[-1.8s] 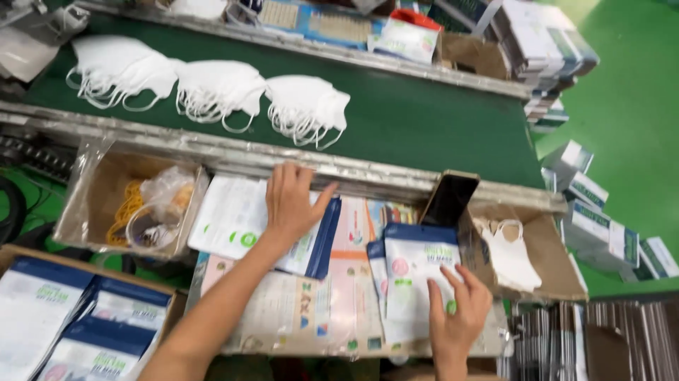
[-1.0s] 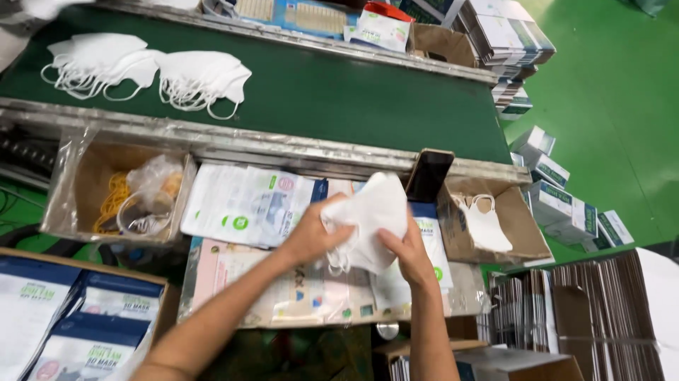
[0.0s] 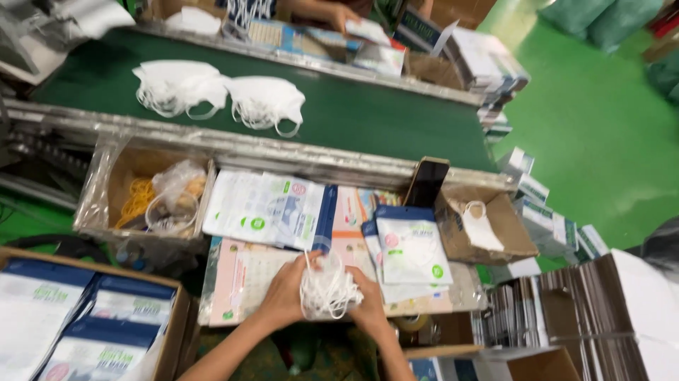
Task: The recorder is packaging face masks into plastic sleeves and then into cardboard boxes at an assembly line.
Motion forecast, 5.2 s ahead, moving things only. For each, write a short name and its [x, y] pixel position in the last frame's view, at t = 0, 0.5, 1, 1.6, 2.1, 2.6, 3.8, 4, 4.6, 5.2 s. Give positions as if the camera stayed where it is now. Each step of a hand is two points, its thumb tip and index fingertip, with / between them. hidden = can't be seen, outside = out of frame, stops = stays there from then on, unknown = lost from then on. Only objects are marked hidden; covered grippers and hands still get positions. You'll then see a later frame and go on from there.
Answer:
stack of white masks: [327, 288] [341, 309] [391, 263] [340, 249] [383, 251] hidden hidden hidden hidden hidden
stack of white masks: [267, 103] [267, 103] [267, 103] [267, 103] [267, 103] [267, 103] [370, 174] [374, 257] [348, 301] [382, 262]
white and blue mask pouch: [276, 212] [276, 212] [278, 211] [318, 224] [361, 279] [376, 282] [401, 232] [409, 234] stops
white and blue mask pouch: hidden hidden hidden hidden [286, 208] [286, 208] [286, 208] [286, 208] [286, 208] [273, 214]
left hand: [330, 305]/[321, 253] [343, 300]/[362, 284] [329, 215]/[325, 212] [347, 238]/[346, 207] [378, 286]/[382, 250] [389, 281]/[390, 275] [336, 179]/[339, 170] [346, 259]/[364, 226] [349, 306]/[348, 258] [329, 216]/[320, 206]
right hand: [332, 298]/[340, 265] [332, 291]/[350, 248] [371, 272]/[383, 258] [358, 257]/[365, 238] [385, 294]/[380, 283] [398, 288]/[402, 279] [398, 244]/[431, 218] [375, 267]/[383, 235] [342, 299]/[358, 252] [364, 275]/[372, 264]

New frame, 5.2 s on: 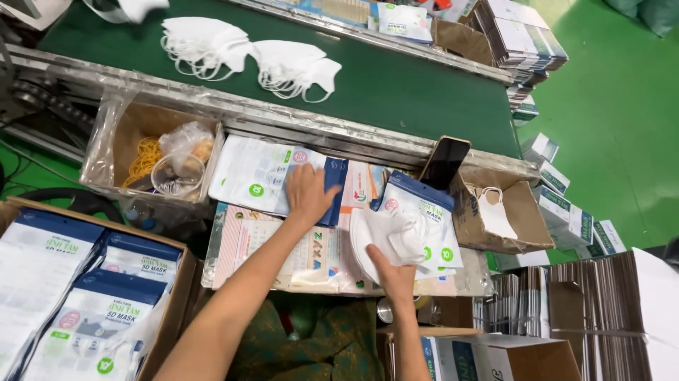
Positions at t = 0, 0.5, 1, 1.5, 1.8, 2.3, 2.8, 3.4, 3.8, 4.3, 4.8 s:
stack of white masks: [389, 239] [387, 224] hidden hidden hidden hidden hidden hidden hidden hidden hidden
stack of white masks: [295, 69] [295, 69] [295, 69] [295, 69] [295, 69] [295, 69] [295, 69] [393, 129] [364, 250] [342, 300] [350, 310]
white and blue mask pouch: [281, 180] [311, 214] [377, 239] [382, 260] [381, 261] [397, 257] [414, 214] [415, 204] [427, 228] stops
left hand: [339, 187]/[331, 177] [344, 211]/[342, 210] [379, 254]/[387, 223] [381, 275]/[386, 249] [391, 260]/[394, 251] [408, 250]/[409, 242] [416, 126]/[403, 85] [356, 145]/[360, 143] [332, 288]/[350, 209] [340, 297]/[335, 232] [351, 303]/[384, 265]
right hand: [369, 250]/[379, 240] [363, 231]/[372, 218] [379, 256]/[379, 246] [387, 278]/[383, 265] [397, 263]/[400, 254] [415, 253]/[420, 250] [413, 223]/[454, 200] [399, 220]/[438, 191] [358, 262]/[364, 236] [344, 287]/[352, 255] [341, 294]/[357, 247]

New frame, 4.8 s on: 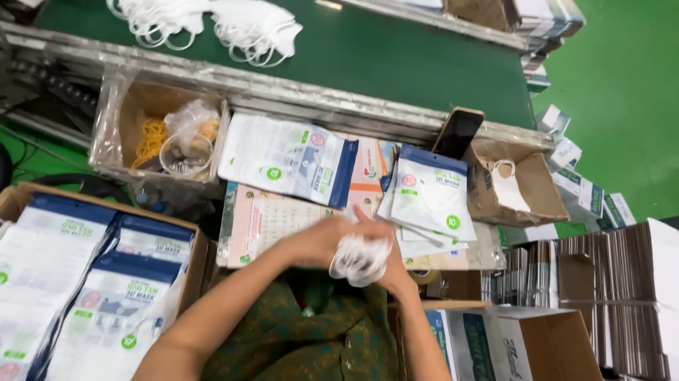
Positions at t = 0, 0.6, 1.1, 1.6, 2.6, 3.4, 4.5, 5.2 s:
stack of white masks: [361, 259] [402, 214] [351, 193] hidden hidden hidden hidden hidden
stack of white masks: [159, 16] [159, 16] [159, 16] [159, 16] [159, 16] [159, 16] [349, 225] [355, 241]
white and blue mask pouch: [292, 161] [282, 152] [313, 177] [377, 225] [396, 228] [428, 182] [431, 197] [431, 197]
left hand: [358, 264]/[390, 226] [331, 167]/[331, 168] [340, 188]/[339, 151] [378, 247]/[390, 195] [403, 220]/[404, 213] [397, 120]/[397, 104] [346, 263]/[341, 185] [340, 275]/[317, 184]
right hand: [348, 258]/[362, 211] [380, 225]/[393, 210] [355, 206]/[368, 185] [387, 248]/[386, 238] [411, 223]/[419, 223] [422, 202]/[494, 173] [364, 240]/[364, 223] [365, 245]/[375, 217]

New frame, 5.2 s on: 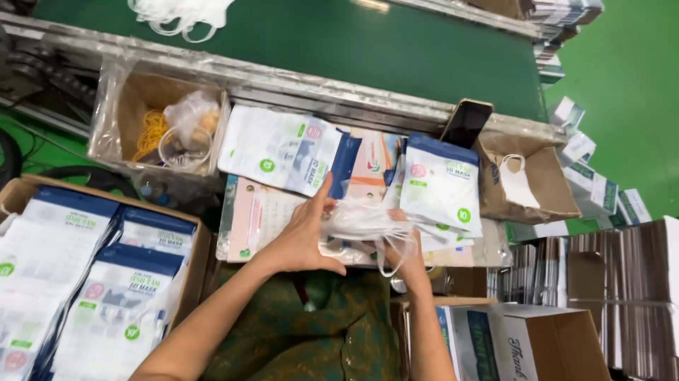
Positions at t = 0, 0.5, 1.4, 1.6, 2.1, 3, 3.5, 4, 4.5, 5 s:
stack of white masks: [366, 225] [363, 239] [408, 219] [403, 217] [379, 198] hidden hidden hidden hidden hidden
white and blue mask pouch: [286, 151] [286, 151] [288, 154] [292, 155] [351, 173] [379, 240] [395, 217] [414, 174] [426, 174] [399, 210]
left hand: [350, 262]/[328, 170] [355, 253]/[344, 182] [349, 178]/[341, 168] [344, 170]/[339, 171] [357, 193]/[359, 139] [394, 245]/[398, 225] [403, 172]/[394, 177] [415, 165]/[390, 157] [410, 193]/[404, 171] [373, 244]/[351, 149]
right hand: [375, 234]/[385, 207] [362, 244]/[369, 216] [382, 225]/[395, 213] [377, 224]/[390, 207] [369, 200]/[386, 183] [401, 247]/[401, 227] [438, 220]/[477, 199] [429, 188]/[468, 176] [434, 205]/[450, 177] [387, 240]/[405, 208]

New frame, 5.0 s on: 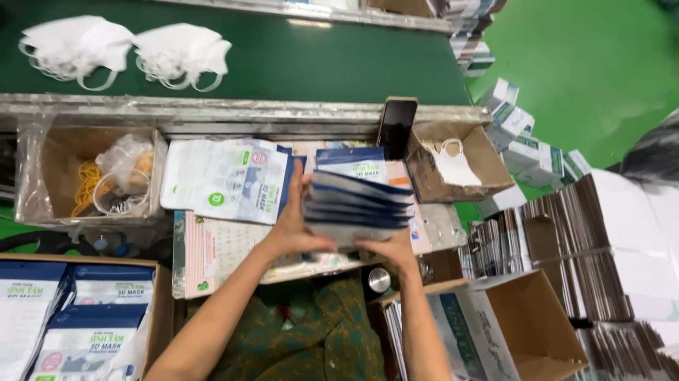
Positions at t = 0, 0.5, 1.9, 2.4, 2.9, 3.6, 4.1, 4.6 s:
stack of white masks: [76, 48] [76, 48] [76, 48] [76, 48] [76, 48] [76, 48] [76, 48] [184, 40]
white and blue mask pouch: [358, 214] [450, 262] [493, 324] stops
white and blue mask pouch: [351, 167] [351, 167] [385, 182] [389, 193] stops
open printed cardboard box: [518, 326] [518, 326] [492, 300] [498, 310] stops
left hand: [338, 251]/[298, 165] [420, 285]/[401, 196] [388, 222]/[378, 189] [360, 183]/[353, 144] [270, 165]/[257, 129] [261, 152]/[260, 128] [244, 88]/[211, 46] [192, 62]/[179, 39]
right hand: [355, 245]/[366, 212] [439, 288]/[471, 269] [514, 297]/[529, 289] [482, 276]/[490, 265] [524, 295]/[507, 286] [463, 258]/[459, 245] [418, 250]/[425, 236] [385, 237]/[390, 226]

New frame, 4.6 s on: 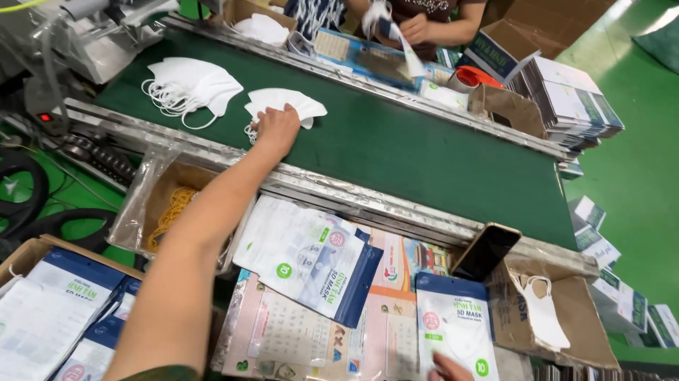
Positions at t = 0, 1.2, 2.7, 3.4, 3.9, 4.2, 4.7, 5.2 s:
stack of white masks: [286, 107] [372, 351] [441, 342] [383, 340] [427, 362] hidden hidden hidden
white and blue mask pouch: [313, 262] [313, 262] [304, 259] [353, 298] [405, 373] [406, 371] outside [460, 343]
left hand: [286, 124]/[280, 102] [361, 369]/[369, 347] [361, 288]/[354, 272] [370, 320]/[366, 266] outside/[423, 330] outside/[431, 349] outside [407, 326]/[395, 272]
right hand: [437, 361]/[447, 349] [409, 373]/[460, 345] [406, 351]/[416, 337] [374, 331]/[388, 310] [422, 378]/[430, 370] outside/[436, 365] outside/[447, 380] [459, 354]/[529, 329]

